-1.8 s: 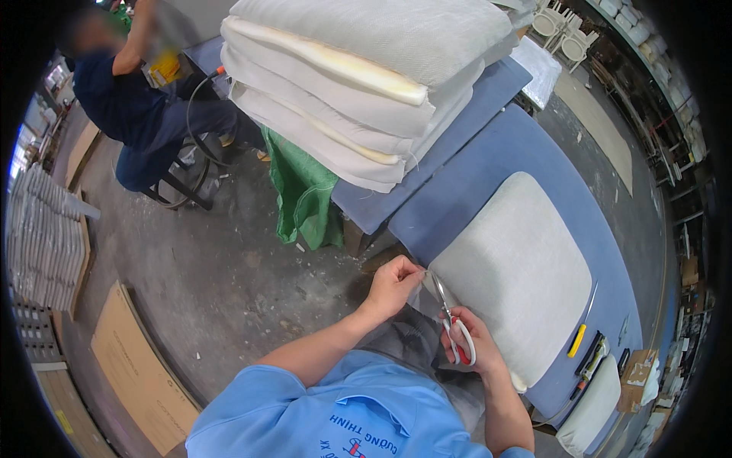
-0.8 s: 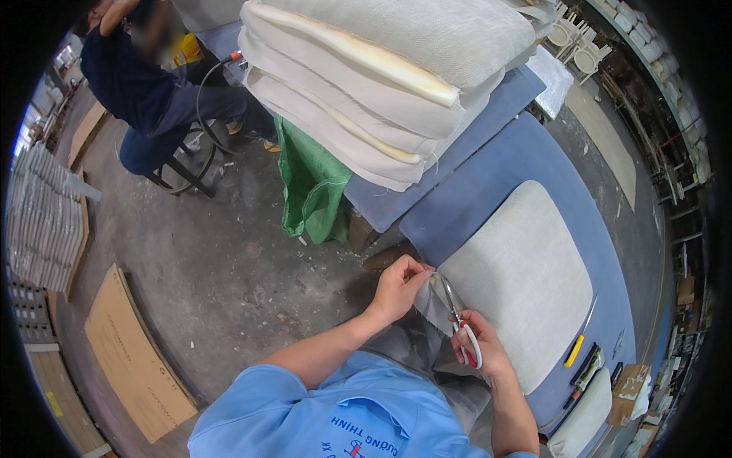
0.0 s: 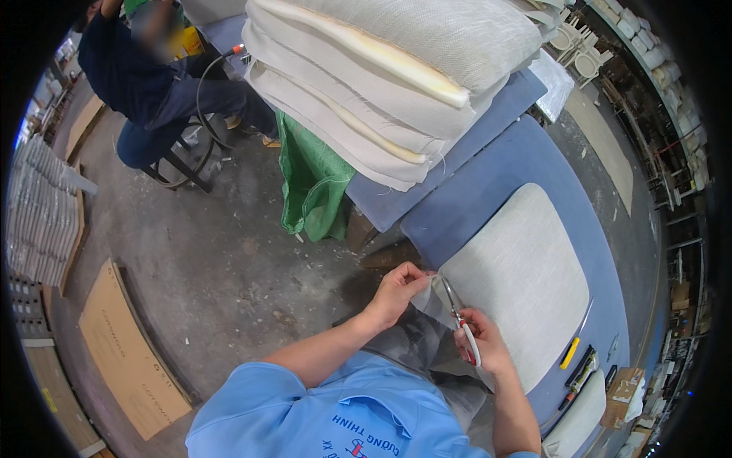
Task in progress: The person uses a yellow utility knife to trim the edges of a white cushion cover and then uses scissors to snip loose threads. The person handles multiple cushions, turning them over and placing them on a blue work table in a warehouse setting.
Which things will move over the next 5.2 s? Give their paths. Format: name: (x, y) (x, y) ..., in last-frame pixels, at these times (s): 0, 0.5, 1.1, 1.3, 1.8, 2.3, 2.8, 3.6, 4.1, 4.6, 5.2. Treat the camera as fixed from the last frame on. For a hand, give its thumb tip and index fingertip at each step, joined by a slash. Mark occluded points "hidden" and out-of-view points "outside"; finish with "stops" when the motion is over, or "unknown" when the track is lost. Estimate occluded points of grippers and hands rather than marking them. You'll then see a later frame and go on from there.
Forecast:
red and white handled scissors: (461, 323) (465, 322) (466, 322) (465, 322) (455, 323) (519, 351) (560, 382) stops
white cushion with ragged fabric edge: (576, 418) (576, 418) (576, 418) (576, 418) (576, 418) (576, 418) (576, 418) (592, 431) (637, 329) (524, 296) (524, 296)
left hand: (427, 279)/(425, 279) (432, 283)/(430, 280) (432, 281)/(431, 281) (432, 282)/(432, 281) (424, 279)/(422, 280) (406, 254)/(405, 245) (456, 242)/(453, 230) (487, 264)/(488, 259) (596, 207)/(601, 231) (464, 251)/(460, 240) (455, 239)/(453, 232)
right hand: (454, 328)/(454, 320) (459, 331)/(460, 317) (457, 333)/(461, 319) (457, 333)/(461, 319) (443, 336)/(453, 316) (513, 343)/(519, 332) (559, 381)/(566, 381) (587, 449)/(584, 451) (586, 440)/(611, 430) (502, 400)/(517, 386) (508, 413)/(537, 390)

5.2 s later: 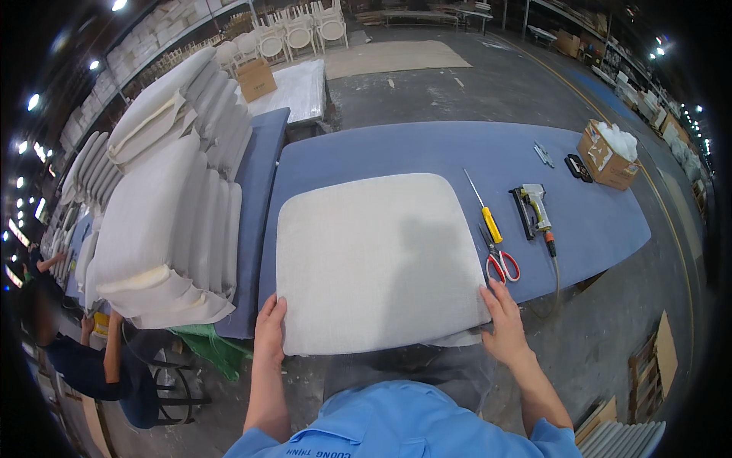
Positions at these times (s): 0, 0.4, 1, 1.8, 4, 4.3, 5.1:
white cushion with ragged fabric edge: (380, 261) (378, 262) (374, 262) (365, 260) hidden hidden (523, 162)
white cushion with exposed foam edge: (143, 220) (143, 220) (143, 220) (143, 220) (139, 160) (148, 209) (148, 209)
left hand: (282, 299)/(288, 292) (278, 298)/(289, 292) (282, 296)/(292, 290) (274, 288)/(270, 271) (122, 203)/(109, 177) (144, 207)/(143, 195) (420, 350)/(427, 348)
right hand: (492, 329)/(483, 291) (503, 300)/(507, 274) (486, 290)/(487, 270) (485, 282)/(482, 263) unknown

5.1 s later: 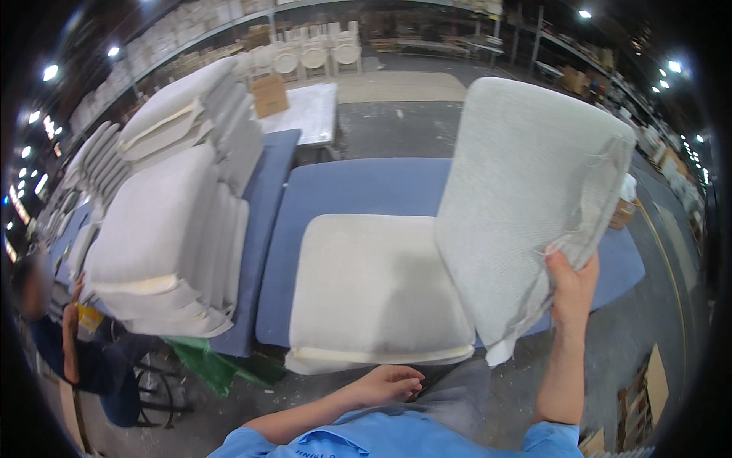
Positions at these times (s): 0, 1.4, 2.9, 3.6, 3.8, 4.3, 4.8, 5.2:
white cushion with ragged fabric edge: (528, 206) (384, 308) (547, 240) (577, 299) (589, 303) (595, 270) stops
left hand: (415, 381)/(422, 379) (242, 290)/(287, 278) (426, 287)/(427, 258) (425, 324)/(427, 303) (425, 328)/(428, 305) (427, 329)/(434, 304) (437, 325)/(442, 304) (313, 350)/(309, 341)
right hand: (549, 247)/(563, 226) (386, 377)/(362, 354) (513, 318)/(531, 295) (576, 336)/(572, 326) (599, 346)/(594, 335) (622, 297)/(609, 299) (548, 330)/(548, 326) (477, 336)/(477, 326)

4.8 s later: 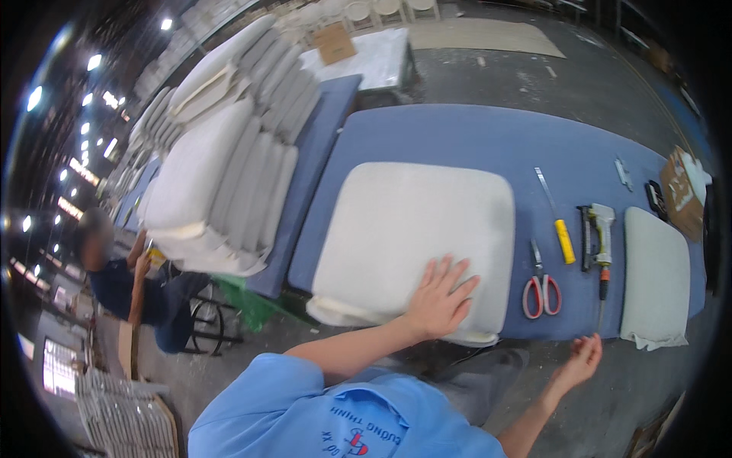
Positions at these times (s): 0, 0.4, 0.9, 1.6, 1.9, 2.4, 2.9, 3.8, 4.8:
white cushion with exposed foam edge: (417, 246) (423, 246) (425, 246) (431, 248) (427, 250) (432, 250) (428, 183) (438, 151) (434, 235)
left hand: (464, 301)/(475, 278) (333, 300)/(332, 290) (327, 296)/(331, 293) (318, 294)/(323, 294) (316, 292)/(320, 293) (322, 295)/(329, 290) (284, 177)/(298, 180) (276, 135)/(295, 127) (297, 272)/(309, 270)
right hand: (590, 341)/(593, 335) (510, 323)/(515, 312) (514, 319)/(518, 309) (503, 325)/(504, 320) (490, 334)/(492, 331) (520, 324)/(525, 314) (549, 181)/(546, 159) (545, 168)/(559, 135) (647, 313)/(639, 317)

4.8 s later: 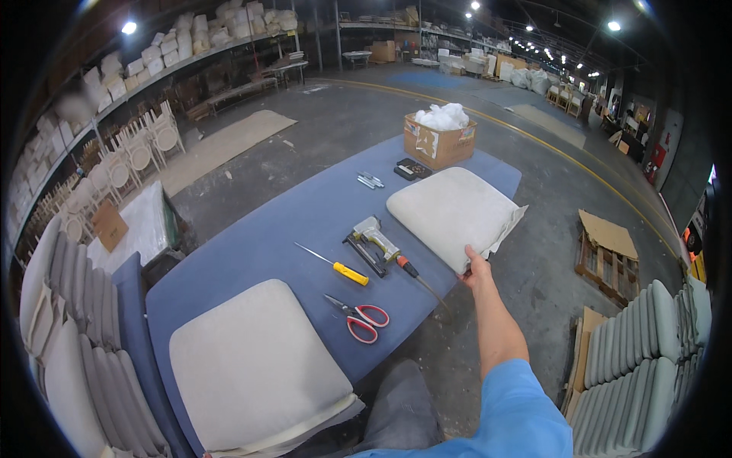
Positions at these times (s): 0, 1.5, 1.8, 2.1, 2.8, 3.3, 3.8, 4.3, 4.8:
white cushion with ragged fabric edge: (455, 215) (438, 160) (439, 160) (439, 160) (438, 159) (445, 160) (510, 212) (489, 239) (474, 215)
left hand: (204, 453)/(210, 446) (206, 425)/(212, 419) (206, 425)/(211, 418) (208, 424)/(212, 418) (210, 428)/(214, 421) (214, 435)/(218, 428) (208, 438)/(213, 439) (207, 443)/(212, 445) (209, 444)/(214, 446)
right hand: (467, 239)/(467, 247) (376, 129)/(392, 120) (378, 131)/(393, 121) (380, 135)/(394, 121) (380, 137)/(396, 120) (391, 141)/(410, 122) (507, 233)/(534, 221) (510, 275)/(514, 276) (488, 248)/(498, 246)

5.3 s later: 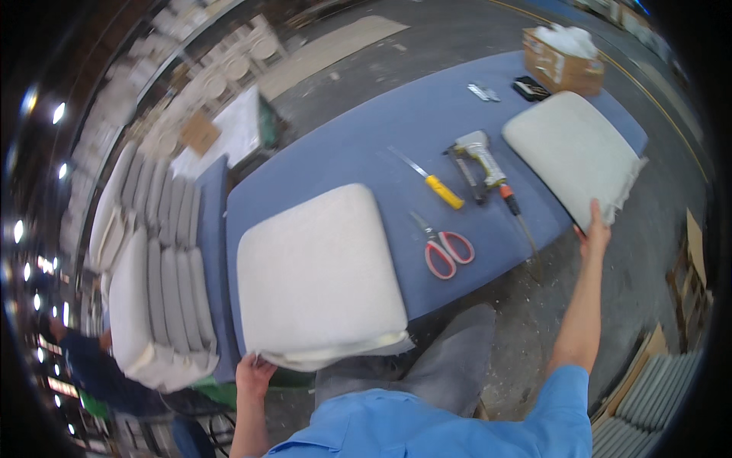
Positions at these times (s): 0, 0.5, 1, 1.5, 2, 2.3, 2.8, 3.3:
red and white handled scissors: (440, 245) (427, 248) (441, 260) (255, 393) (247, 387) stops
white cushion with exposed foam edge: (320, 275) (316, 289) (328, 279) (331, 278) stops
left hand: (251, 351)/(259, 347) (261, 373)/(266, 369) (271, 352)/(273, 350) (273, 357)/(277, 353) stops
right hand: (593, 200)/(601, 203) (455, 240)/(457, 226) (466, 248)/(465, 219) (308, 388)/(314, 371) (289, 377)/(299, 371) (290, 377)/(300, 369) stops

